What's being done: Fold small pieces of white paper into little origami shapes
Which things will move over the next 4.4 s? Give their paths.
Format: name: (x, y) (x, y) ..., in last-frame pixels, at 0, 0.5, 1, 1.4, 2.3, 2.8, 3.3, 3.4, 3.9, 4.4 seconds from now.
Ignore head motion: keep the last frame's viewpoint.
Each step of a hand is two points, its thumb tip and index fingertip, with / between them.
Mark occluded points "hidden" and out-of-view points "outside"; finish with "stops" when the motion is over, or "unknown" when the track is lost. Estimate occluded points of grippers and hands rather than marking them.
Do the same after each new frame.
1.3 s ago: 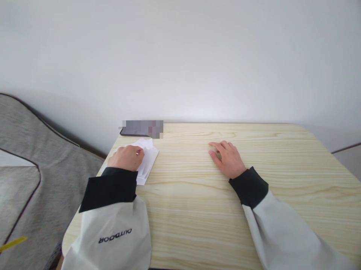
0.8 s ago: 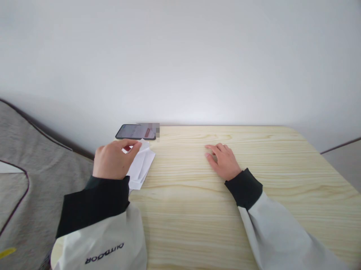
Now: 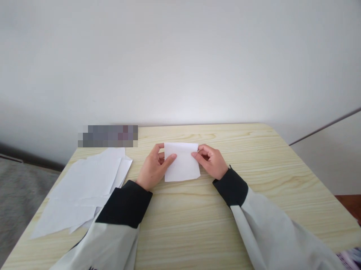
small white piece of paper: (182, 162) (182, 157) (186, 154) (182, 159) (183, 164) stops
left hand: (177, 155)/(170, 151) (178, 148)/(175, 149) (182, 150)/(180, 147) (178, 154)/(173, 152) (170, 154)/(172, 157) (175, 160)/(172, 156) (178, 162)/(176, 157) (178, 162)/(177, 158) (178, 159)/(178, 159) (179, 159)/(178, 159)
right hand: (192, 154)/(196, 157) (193, 154)/(194, 155) (196, 149)/(195, 151) (194, 153)/(194, 156) (197, 158)/(188, 156) (200, 158)/(186, 151) (192, 158)/(189, 157) stops

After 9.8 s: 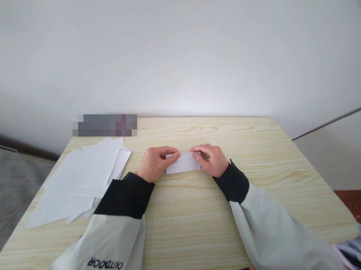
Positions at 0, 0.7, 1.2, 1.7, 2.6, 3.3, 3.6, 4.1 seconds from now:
small white piece of paper: (183, 163) (183, 162) (183, 162) (185, 163) (187, 164) (181, 164) (176, 159) (185, 163)
left hand: (181, 154)/(180, 157) (181, 154)/(179, 156) (180, 154)/(179, 156) (184, 156)/(182, 158) (175, 159)/(182, 158) (179, 156)/(178, 159) (173, 151)/(172, 155) (176, 156)/(177, 158)

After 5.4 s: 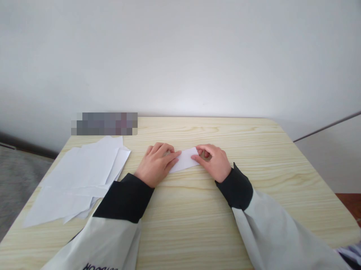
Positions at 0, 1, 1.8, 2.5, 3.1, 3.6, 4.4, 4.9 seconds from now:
small white piece of paper: (184, 160) (184, 161) (184, 161) (185, 160) (185, 160) (181, 163) stops
left hand: (177, 159)/(181, 154) (178, 162)/(183, 153) (177, 162)/(185, 153) (184, 161)/(185, 153) (184, 160)/(184, 153) (183, 157)/(180, 156) (184, 157)/(182, 160) (185, 158)/(185, 160)
right hand: (193, 156)/(194, 151) (194, 163)/(188, 161) (194, 164)/(188, 163) (194, 164)/(188, 161) (201, 165)/(193, 162) (190, 159)/(190, 156) (192, 160)/(193, 165) (191, 159)/(193, 165)

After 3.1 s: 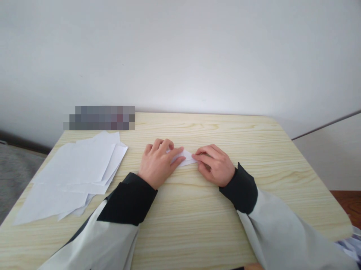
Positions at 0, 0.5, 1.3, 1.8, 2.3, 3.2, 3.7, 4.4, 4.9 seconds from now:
small white piece of paper: (184, 157) (181, 160) (180, 164) (180, 163) (180, 163) (180, 166) (180, 165) (181, 157) (185, 146)
left hand: (183, 157)/(183, 150) (182, 154)/(179, 153) (184, 154)/(181, 157) (185, 155)/(185, 157) (185, 155)/(184, 157) (186, 158)/(186, 160) (178, 152)/(185, 151) (175, 152)/(181, 152) (179, 157)/(182, 145)
right hand: (200, 162)/(193, 159) (190, 156)/(190, 154) (191, 157)/(192, 162) (191, 157)/(192, 162) (190, 159)/(192, 161) (192, 159)/(192, 164) (198, 155)/(199, 162) (195, 153)/(192, 145) (190, 158)/(186, 153)

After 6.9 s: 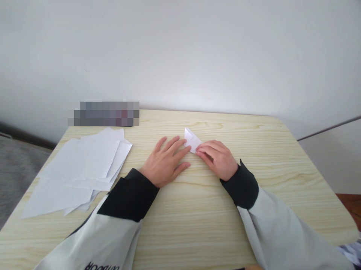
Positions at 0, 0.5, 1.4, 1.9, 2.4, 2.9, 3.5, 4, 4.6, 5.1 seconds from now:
left hand: (189, 164)/(191, 149) (186, 155)/(187, 155) (184, 164)/(192, 154) (184, 164)/(193, 154) (185, 164)/(193, 155) (187, 163)/(193, 154) (188, 162)/(192, 155) (190, 163)/(193, 157) (188, 162)/(193, 156) (190, 164)/(194, 158)
right hand: (198, 154)/(195, 155) (196, 159)/(195, 157) (197, 149)/(199, 150) (199, 151)/(201, 153) (198, 149)/(201, 152) (198, 149)/(202, 152) (197, 148)/(202, 152) (196, 149)/(200, 148) (201, 150)/(201, 146) (200, 150)/(200, 144)

